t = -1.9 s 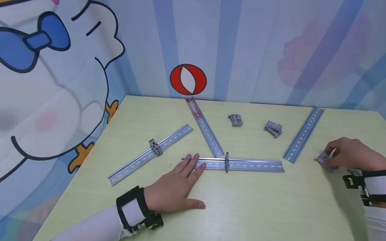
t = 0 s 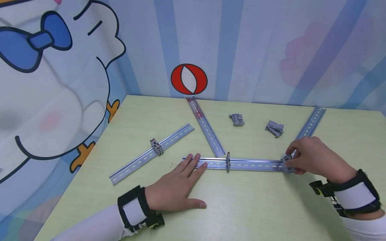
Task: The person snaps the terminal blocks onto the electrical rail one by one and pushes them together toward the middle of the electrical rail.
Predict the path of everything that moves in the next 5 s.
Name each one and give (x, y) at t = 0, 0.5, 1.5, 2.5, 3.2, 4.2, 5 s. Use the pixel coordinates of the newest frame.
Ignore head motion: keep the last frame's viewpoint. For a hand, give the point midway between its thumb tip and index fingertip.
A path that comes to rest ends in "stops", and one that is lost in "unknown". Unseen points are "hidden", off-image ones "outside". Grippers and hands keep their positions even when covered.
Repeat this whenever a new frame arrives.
gray terminal block: (288, 164) (282, 163) (281, 163) (282, 164) (282, 164) (272, 163) (261, 162)
right hand: (277, 159) (274, 157) (272, 157) (277, 156) (276, 157) (266, 156) (258, 155)

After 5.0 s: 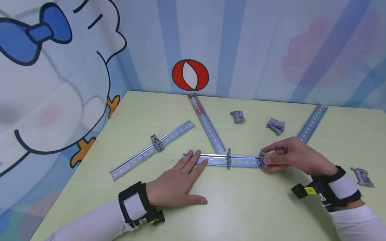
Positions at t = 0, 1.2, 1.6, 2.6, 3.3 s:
gray terminal block: (262, 159) (237, 158) (233, 158) stops
right hand: (258, 153) (234, 154) (231, 155) (229, 155) (259, 143)

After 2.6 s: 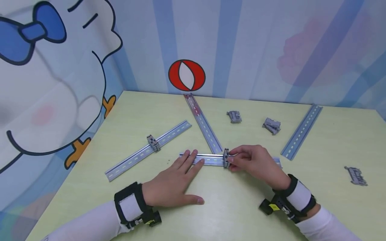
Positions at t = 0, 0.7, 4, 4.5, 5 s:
gray terminal block: (356, 176) (356, 176) hidden hidden (327, 160)
right hand: (226, 155) (255, 142) unknown

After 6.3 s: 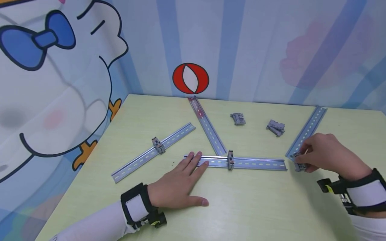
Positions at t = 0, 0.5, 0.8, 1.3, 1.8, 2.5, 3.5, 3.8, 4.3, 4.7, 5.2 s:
gray terminal block: (300, 161) (287, 163) (284, 162) (284, 162) (284, 163) (281, 162) (254, 160) (248, 160) (239, 160) (234, 160) (234, 160)
right hand: (287, 159) (278, 159) (276, 157) (276, 157) (275, 159) (276, 155) (251, 155) (246, 154) (235, 155) (232, 155) (237, 153)

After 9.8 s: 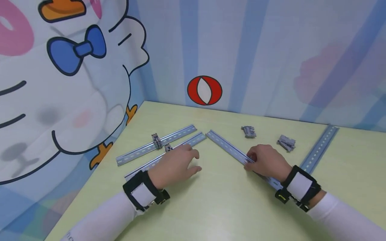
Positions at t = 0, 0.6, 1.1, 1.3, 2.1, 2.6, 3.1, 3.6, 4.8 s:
slotted metal rail: (243, 159) (251, 175) (248, 178) (248, 178) (246, 179) (237, 166) stops
gray terminal block: (288, 141) (288, 141) (288, 141) (288, 141) (284, 140) (285, 140) (285, 144) (289, 158) (283, 166)
left hand: (199, 161) (213, 175) (210, 180) (211, 181) (210, 183) (206, 177) unknown
right hand: (241, 159) (252, 176) (247, 175) (250, 162) (279, 137) (279, 138) (278, 141) (280, 152) (273, 159)

